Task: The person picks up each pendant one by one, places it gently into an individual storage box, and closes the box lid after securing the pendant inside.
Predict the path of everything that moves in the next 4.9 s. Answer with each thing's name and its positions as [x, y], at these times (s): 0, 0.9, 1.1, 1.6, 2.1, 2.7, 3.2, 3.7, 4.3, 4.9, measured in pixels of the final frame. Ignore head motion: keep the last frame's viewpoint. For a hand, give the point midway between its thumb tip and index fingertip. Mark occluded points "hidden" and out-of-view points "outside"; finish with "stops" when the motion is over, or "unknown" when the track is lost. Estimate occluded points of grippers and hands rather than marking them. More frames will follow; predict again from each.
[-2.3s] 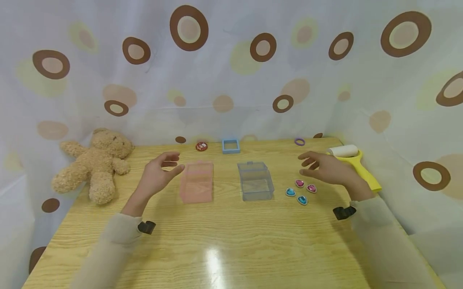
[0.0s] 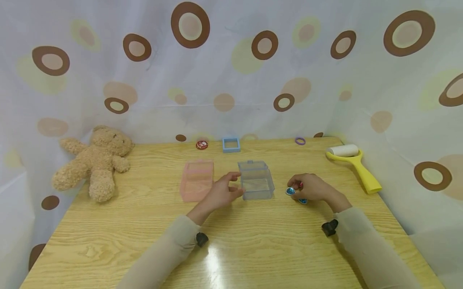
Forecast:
blue gem pendant: [291, 191] [287, 186] [283, 182] [269, 174] [261, 180] [259, 183] stops
right hand: [292, 190] [290, 185] [286, 181] [273, 175] [265, 179] [263, 182] [262, 184] [263, 183] [272, 174] [285, 182]

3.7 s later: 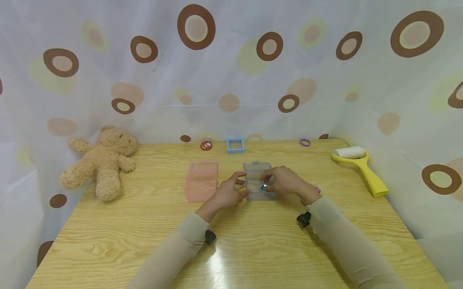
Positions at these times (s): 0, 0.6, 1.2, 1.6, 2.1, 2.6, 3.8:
blue gem pendant: [307, 201] [307, 201] [307, 201] [307, 201] [307, 200] [308, 200] [292, 180]
right hand: [267, 184] [276, 175] [289, 183] [299, 190] [306, 196] [308, 199] [294, 180]

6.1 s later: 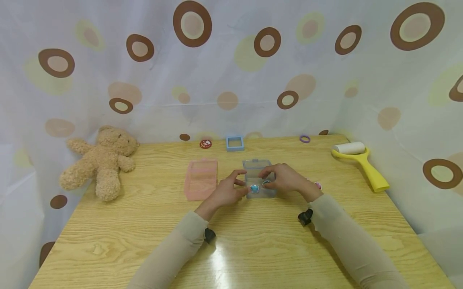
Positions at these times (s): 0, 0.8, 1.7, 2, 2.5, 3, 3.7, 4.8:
left hand: [253, 178] [243, 175] [210, 171] [201, 169] [192, 172] [196, 177] stops
right hand: [265, 180] [272, 174] [287, 170] [291, 170] [299, 173] [304, 176] [307, 179] [303, 176]

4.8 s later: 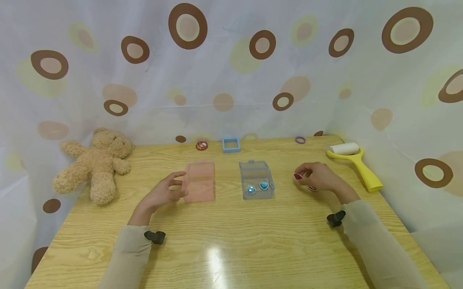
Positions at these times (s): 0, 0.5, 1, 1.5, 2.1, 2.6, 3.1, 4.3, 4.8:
pink gem pendant: [298, 177] [287, 171] [273, 167] [258, 169] [237, 173] [222, 178] [208, 180] [203, 186] [203, 193]
right hand: [299, 177] [289, 172] [276, 169] [261, 170] [241, 174] [226, 178] [215, 181] [208, 187] [207, 185]

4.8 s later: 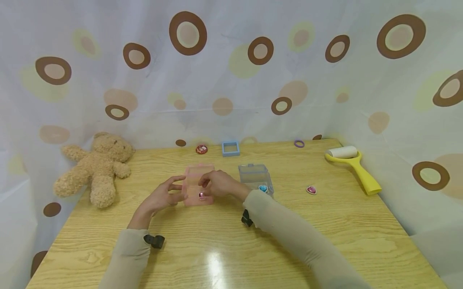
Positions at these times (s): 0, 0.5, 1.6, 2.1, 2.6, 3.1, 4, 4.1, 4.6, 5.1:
right hand: [207, 188] [211, 183] [242, 172] [255, 170] [268, 171] [285, 174] [305, 182] [306, 182] [310, 186] [312, 189]

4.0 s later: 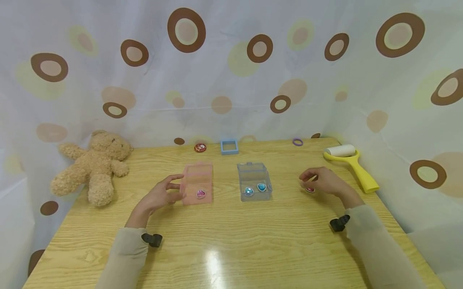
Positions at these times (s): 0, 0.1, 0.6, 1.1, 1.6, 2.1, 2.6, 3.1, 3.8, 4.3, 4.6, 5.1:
pink gem pendant: [310, 189] [310, 189] [309, 186] [310, 187] [309, 184] [300, 176] [287, 173] [270, 169] [242, 170] [230, 174] [221, 175] [207, 181]
right hand: [303, 180] [304, 181] [308, 185] [311, 187] [310, 183] [302, 176] [290, 174] [273, 170] [247, 171] [235, 175] [226, 176] [213, 181]

